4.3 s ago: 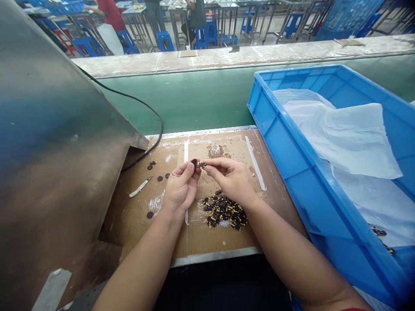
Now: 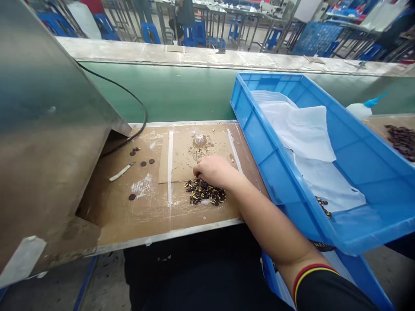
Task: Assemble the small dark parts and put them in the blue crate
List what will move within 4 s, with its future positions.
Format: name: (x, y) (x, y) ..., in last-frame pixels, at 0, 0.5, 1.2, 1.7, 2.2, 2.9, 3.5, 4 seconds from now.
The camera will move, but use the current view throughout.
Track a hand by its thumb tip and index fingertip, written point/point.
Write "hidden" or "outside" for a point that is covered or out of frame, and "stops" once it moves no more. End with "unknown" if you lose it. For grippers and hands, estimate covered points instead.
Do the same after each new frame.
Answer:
dark round disc: hidden (172, 161) (184, 143) (184, 144) (184, 143) (184, 140) stops
small black and yellow part: hidden (209, 130) (200, 132) (200, 132) (205, 136) (192, 140) (186, 140) (185, 142)
right hand: (202, 174)/(199, 177) (210, 129)/(210, 128) (203, 131)/(200, 129) (202, 132)/(197, 131) (208, 132)/(209, 129) (195, 138)/(197, 138) (189, 144)/(186, 140) (188, 145)/(186, 140)

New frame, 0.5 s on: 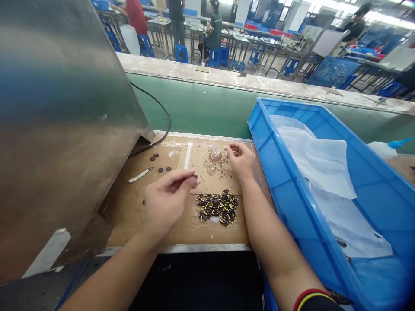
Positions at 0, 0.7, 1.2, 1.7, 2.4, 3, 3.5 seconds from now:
dark round disc: (195, 176) (203, 158) stops
small black and yellow part: (228, 148) (218, 148) (218, 148) (224, 154) (213, 157) (207, 157) (206, 157)
left hand: (195, 180)/(192, 174) (204, 158)/(204, 153) (204, 159)/(204, 153) (205, 159)/(202, 153) (205, 158)/(203, 156) (198, 155)/(197, 155) (202, 157)/(199, 157)
right hand: (229, 147)/(228, 145) (221, 148)/(219, 145) (220, 148)/(215, 147) (227, 151)/(228, 147) (217, 155)/(216, 155) (210, 161)/(208, 156) (209, 161)/(207, 156)

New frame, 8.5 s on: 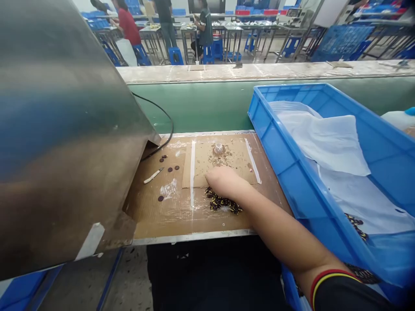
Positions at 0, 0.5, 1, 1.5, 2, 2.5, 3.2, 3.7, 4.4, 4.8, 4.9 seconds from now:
small black and yellow part: hidden (230, 142) (221, 141) (220, 140) (228, 142) (219, 155) (219, 156) (219, 155) (213, 153) stops
right hand: (216, 184)/(212, 187) (230, 138)/(229, 139) (224, 140)/(220, 139) (222, 141)/(218, 139) (230, 140)/(228, 141) (220, 150)/(221, 153) (221, 152)/(221, 154) (220, 152)/(220, 154) (216, 157)/(214, 151) (213, 159)/(211, 154) (214, 159)/(211, 154)

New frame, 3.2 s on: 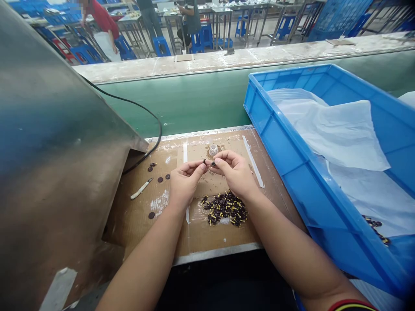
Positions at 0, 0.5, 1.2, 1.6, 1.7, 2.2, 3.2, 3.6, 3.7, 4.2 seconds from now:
dark round disc: (204, 162) (203, 160) (195, 161) (196, 161) (196, 162) (199, 163) (201, 163) (202, 163) (201, 164) (198, 163)
small black and yellow part: (213, 164) (213, 164) (205, 161) (202, 164) (201, 163) (203, 164) stops
left hand: (206, 165)/(204, 162) (204, 164)/(202, 161) (194, 162)/(194, 161) (194, 163)/(193, 162) (195, 163)/(194, 162) (199, 165)/(198, 163) (202, 172)/(203, 163) (201, 167)/(200, 161) (200, 166)/(200, 162) (198, 163)/(196, 163)
right hand: (215, 159)/(216, 161) (214, 160)/(214, 161) (208, 166)/(206, 159) (206, 169)/(203, 163) (207, 169)/(203, 163) (208, 168)/(202, 164) (210, 171)/(203, 169) (212, 169)/(202, 164) (212, 168)/(203, 163) (210, 165)/(206, 161)

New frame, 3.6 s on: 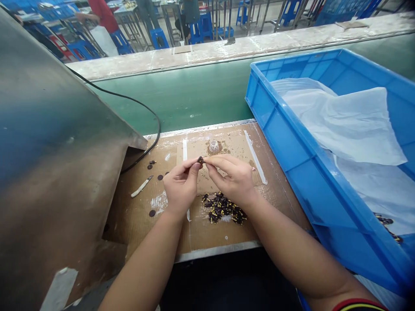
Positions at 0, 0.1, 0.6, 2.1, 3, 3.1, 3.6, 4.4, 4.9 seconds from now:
dark round disc: (200, 161) (200, 161) (196, 160) (191, 157) stops
small black and yellow part: (202, 161) (202, 161) (204, 160) (217, 134) (213, 139) (213, 139) (212, 139) (219, 140) (215, 141)
left hand: (199, 165)/(199, 159) (199, 164)/(199, 159) (196, 161)/(195, 160) (190, 157)/(191, 157) stops
right hand: (211, 167)/(201, 162) (210, 166)/(201, 161) (209, 163)/(205, 159) (221, 135)/(217, 132) (216, 138)/(212, 136) (217, 139)/(212, 137) (217, 139)/(211, 137) (222, 140)/(221, 139) (218, 141)/(216, 139)

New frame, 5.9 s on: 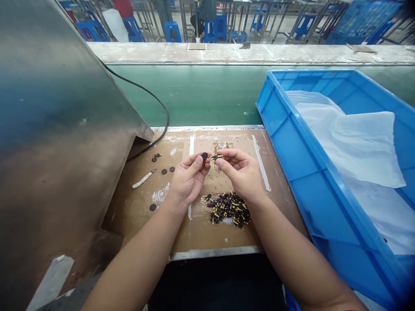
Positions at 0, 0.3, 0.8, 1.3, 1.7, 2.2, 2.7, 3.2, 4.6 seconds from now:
small black and yellow part: (215, 157) (212, 159) (211, 160) (211, 160) (211, 161) (213, 158) (216, 159) (220, 156) (221, 151)
left hand: (204, 158)/(205, 155) (205, 159)/(205, 156) (207, 160)/(205, 156) (208, 161)/(206, 156) (210, 161)/(207, 157) (212, 163)/(211, 155) (207, 159)/(203, 156) (205, 158)/(205, 157) (202, 156)/(202, 157)
right hand: (216, 162)/(218, 155) (216, 166)/(215, 159) (215, 167)/(214, 160) (216, 167)/(212, 160) (217, 166)/(211, 161) (220, 166)/(213, 163) (217, 166)/(219, 161) (222, 159)/(222, 153) (224, 155)/(224, 152)

